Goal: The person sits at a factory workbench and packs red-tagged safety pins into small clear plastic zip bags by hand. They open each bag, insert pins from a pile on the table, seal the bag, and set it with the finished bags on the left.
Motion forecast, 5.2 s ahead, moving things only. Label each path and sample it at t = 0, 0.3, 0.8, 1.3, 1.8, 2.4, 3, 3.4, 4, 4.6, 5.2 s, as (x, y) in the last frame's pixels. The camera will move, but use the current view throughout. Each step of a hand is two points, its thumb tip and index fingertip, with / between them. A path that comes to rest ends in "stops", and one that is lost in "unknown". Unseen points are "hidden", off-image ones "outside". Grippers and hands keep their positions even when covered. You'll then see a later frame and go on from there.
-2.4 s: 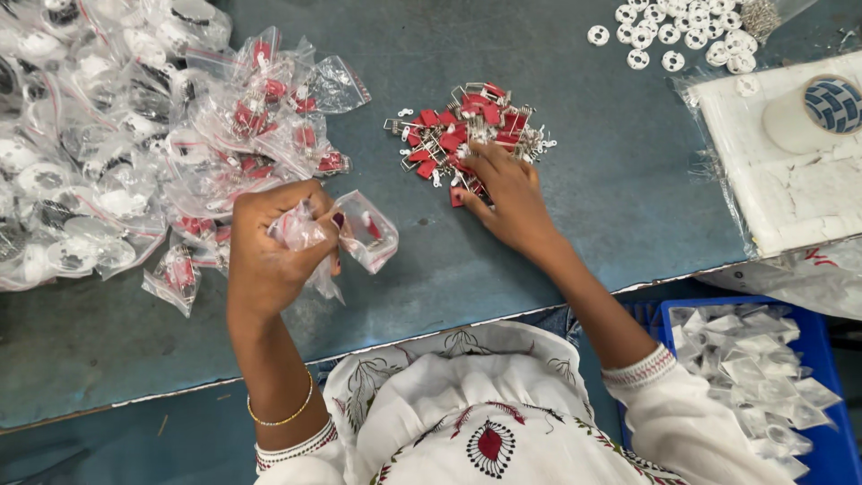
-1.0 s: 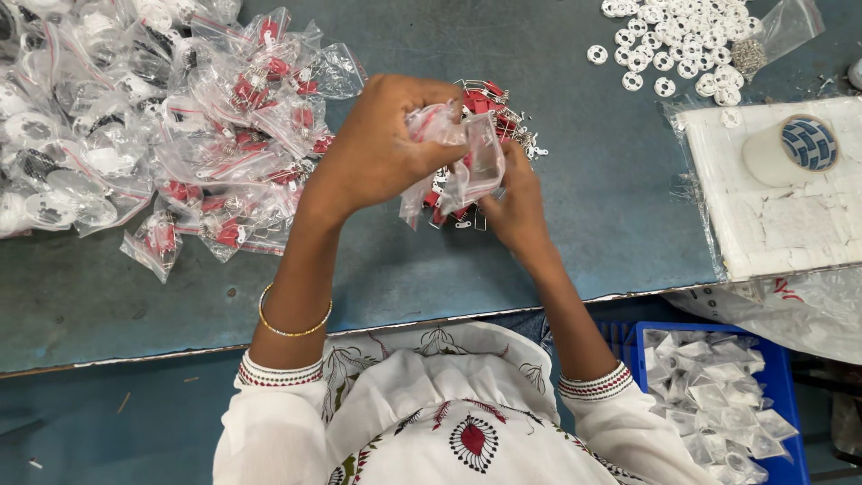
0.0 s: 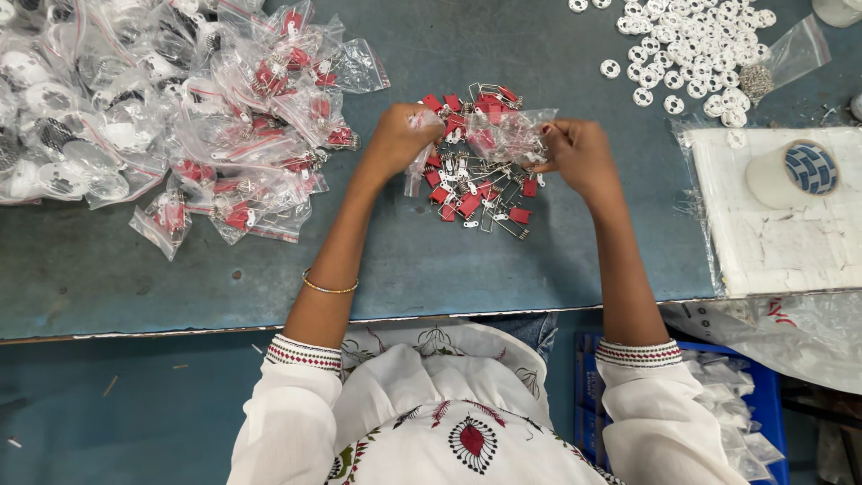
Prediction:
bunch of crumpled empty zip bags: (420, 137) (432, 148) (447, 146) (448, 155) (445, 140) (253, 211) (303, 244) (384, 255) (402, 270) (372, 249) (437, 177)
small clear zip bag for red clips: (512, 136) (506, 129) (504, 130) (513, 127) (530, 94) hidden hidden hidden hidden hidden hidden
small clear zip bag for red clips: hidden hidden hidden hidden hidden hidden (414, 208) (433, 259) (435, 249) (416, 263) (493, 185)
left hand: (440, 129)/(436, 136) (454, 143)/(448, 152) (469, 145)/(467, 149) (465, 156)/(456, 156) (478, 124)/(488, 112) (235, 194)/(210, 161) (327, 214)/(303, 225) (414, 260)/(414, 249) (431, 272)/(425, 272) (397, 245)/(397, 251) (463, 192)/(444, 171)
right hand: (543, 124)/(532, 142) (535, 108)/(540, 111) (533, 98)/(535, 109) (549, 104)/(556, 101) (577, 87)/(575, 78) (343, 130)/(327, 97) (428, 169)/(421, 166) (458, 236)/(451, 233) (432, 264)/(425, 275) (439, 267)/(439, 285) (508, 218)/(453, 197)

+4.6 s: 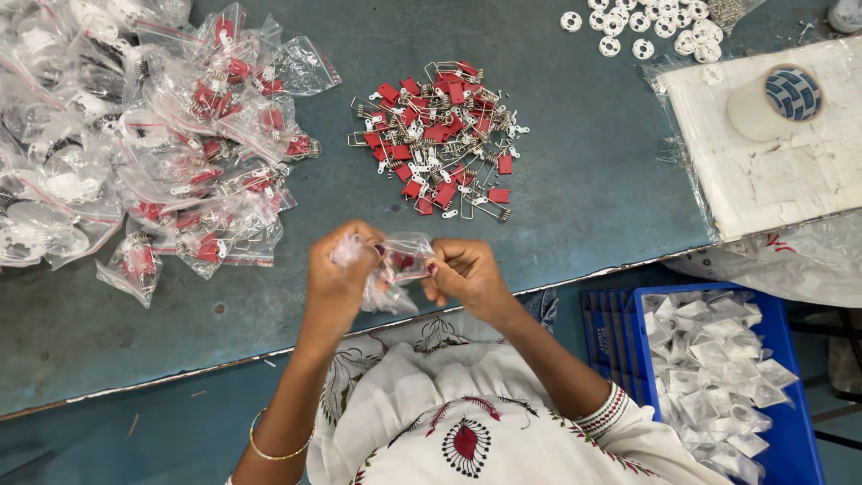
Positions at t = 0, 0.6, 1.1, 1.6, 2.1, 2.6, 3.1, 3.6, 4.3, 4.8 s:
bunch of crumpled empty zip bags: (354, 256) (405, 174) (378, 130) (387, 129) (397, 132) (405, 136) (412, 142) (427, 151) (434, 147) (450, 152)
small clear zip bag for red clips: (403, 261) (464, 172) (470, 128) (460, 129) (468, 122) (477, 115) (470, 116) (489, 103) (490, 121) (497, 118)
left hand: (379, 248)/(380, 254) (434, 184)/(411, 166) (400, 127)/(398, 128) (407, 128)/(403, 129) (415, 135)/(405, 129) (422, 140)/(415, 135) (430, 144)/(419, 138) (444, 153)/(433, 146) (456, 145)/(462, 127) (470, 155)/(477, 124)
right hand: (427, 261)/(431, 279) (489, 200)/(429, 187) (513, 137)/(495, 127) (501, 106)/(503, 116) (505, 100)/(490, 90) (510, 91)/(491, 82) (503, 94)/(492, 80) (517, 116)/(525, 110) (507, 116)/(515, 110) (507, 109)/(518, 101)

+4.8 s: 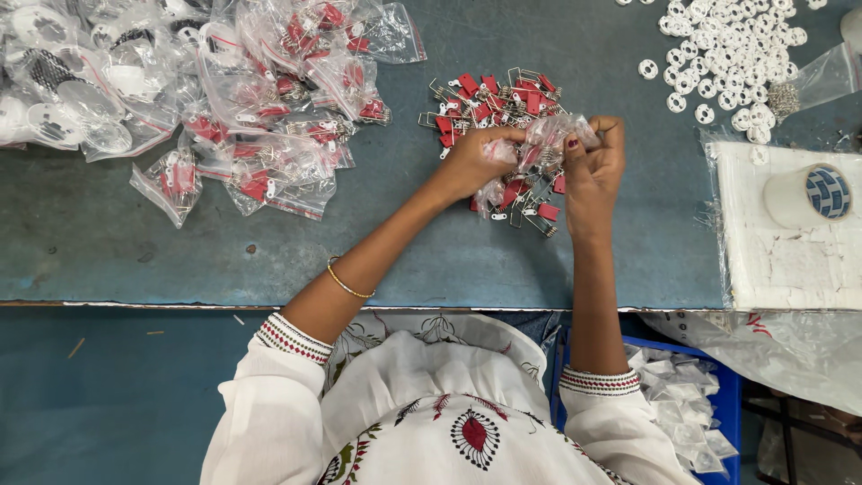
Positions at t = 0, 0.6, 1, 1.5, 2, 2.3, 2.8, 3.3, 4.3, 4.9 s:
bunch of crumpled empty zip bags: (497, 158) (495, 144) (485, 137) (502, 136) (331, 213) (254, 261) (357, 234) (404, 240) (397, 233) (460, 181)
small clear zip bag for red clips: (555, 139) (575, 131) (583, 128) (544, 128) hidden hidden hidden hidden hidden hidden
small clear zip bag for red clips: hidden hidden hidden hidden hidden (319, 122) (449, 218) (456, 250) (445, 239) (516, 209)
left hand: (516, 166)/(531, 139) (509, 158)/(506, 133) (501, 141)/(501, 118) (530, 129)/(535, 123) (314, 197)/(303, 191) (251, 242)/(238, 203) (408, 235)/(399, 202) (429, 252)/(435, 244) (419, 227)/(406, 225) (487, 197)/(474, 192)
right hand: (570, 132)/(583, 128) (598, 123)/(612, 121) (613, 128)/(620, 115) (558, 142)/(570, 125) (390, 150)/(382, 128) (314, 118)/(314, 112) (456, 175)/(452, 166) (475, 226)/(475, 215) (467, 260)/(481, 281) (522, 206)/(477, 194)

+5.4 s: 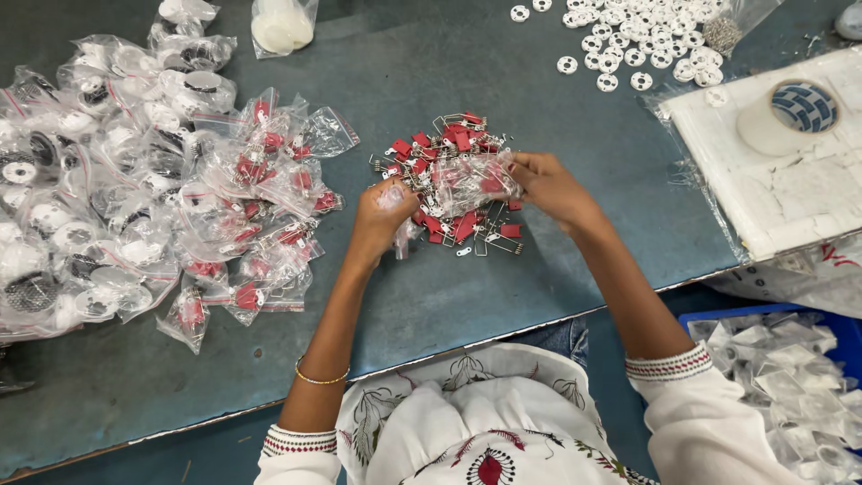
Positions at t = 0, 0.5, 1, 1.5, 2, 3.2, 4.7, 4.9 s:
bunch of crumpled empty zip bags: (395, 207) (397, 209) (398, 202) (405, 197) (284, 252) (398, 309) (401, 325) (403, 324)
small clear zip bag for red clips: (471, 179) (466, 171) (470, 134) (478, 111) hidden hidden hidden hidden
left hand: (415, 198)/(412, 206) (419, 201)/(412, 207) (417, 189)/(417, 184) (423, 178)/(428, 159) (276, 231)/(264, 219) (435, 298)/(413, 290) (405, 284)/(407, 300) (402, 280)/(404, 298)
right hand: (508, 166)/(489, 167) (477, 135)/(481, 129) (510, 103)/(496, 95) (527, 79)/(515, 70) (353, 232)/(343, 215) (428, 247)/(420, 223) (431, 273)/(437, 297) (434, 269)/(443, 291)

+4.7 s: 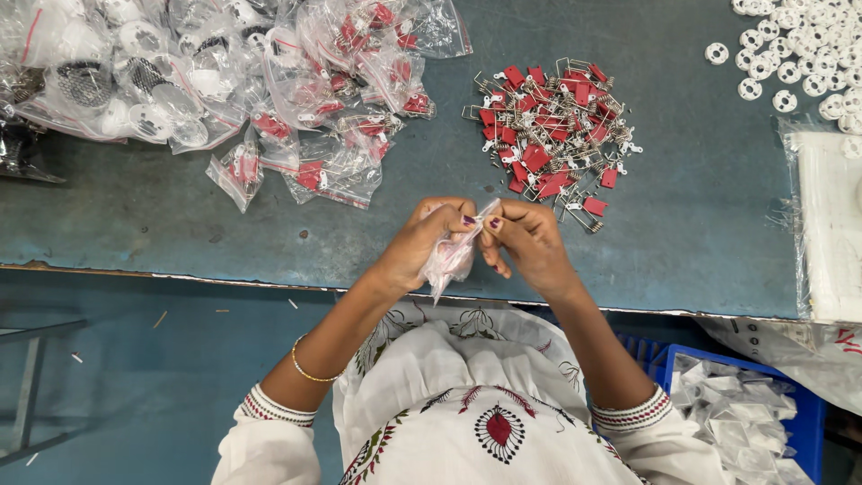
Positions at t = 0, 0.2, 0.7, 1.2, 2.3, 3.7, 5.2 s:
bunch of crumpled empty zip bags: (444, 259) (448, 258) (442, 260) (443, 259) (456, 225) (425, 224) (421, 222)
small clear zip bag for red clips: (478, 226) (481, 231) (478, 233) (491, 217) (494, 211) (602, 132) (450, 186)
left hand: (462, 220)/(458, 236) (463, 214)/(457, 233) (457, 237)/(459, 251) (476, 248)/(463, 257) (471, 224)/(458, 213) (441, 199)/(437, 211) (436, 198)/(449, 176)
right hand: (493, 219)/(488, 244) (496, 216)/(496, 241) (488, 231)/(484, 254) (502, 230)/(502, 252) (527, 233)/(537, 223) (661, 98)/(668, 68) (470, 211)/(459, 197)

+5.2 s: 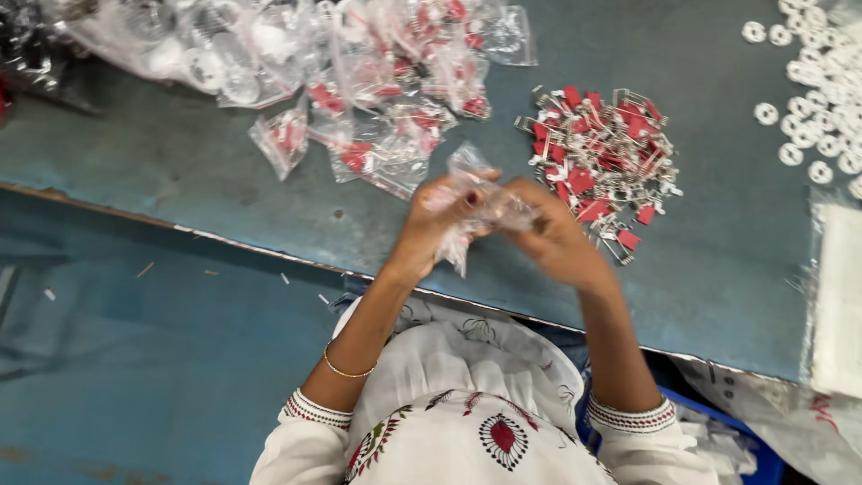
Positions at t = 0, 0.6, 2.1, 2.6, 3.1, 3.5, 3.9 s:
bunch of crumpled empty zip bags: (448, 222) (299, 211) (479, 249) (482, 274) (491, 263) (443, 225) (493, 240)
small clear zip bag for red clips: hidden (371, 145) (522, 229) (517, 249) (522, 238) (484, 220) (523, 254)
left hand: (470, 202)/(485, 182) (301, 192)/(298, 159) (515, 260)/(504, 257) (520, 264)/(519, 274) (513, 268)/(509, 258) (474, 225)/(478, 226) (507, 250)/(500, 228)
right hand: (505, 221)/(497, 206) (408, 130)/(402, 121) (535, 250)/(527, 240) (528, 254)/(517, 268) (530, 264)/(534, 275) (597, 249)/(590, 269) (538, 268)/(558, 243)

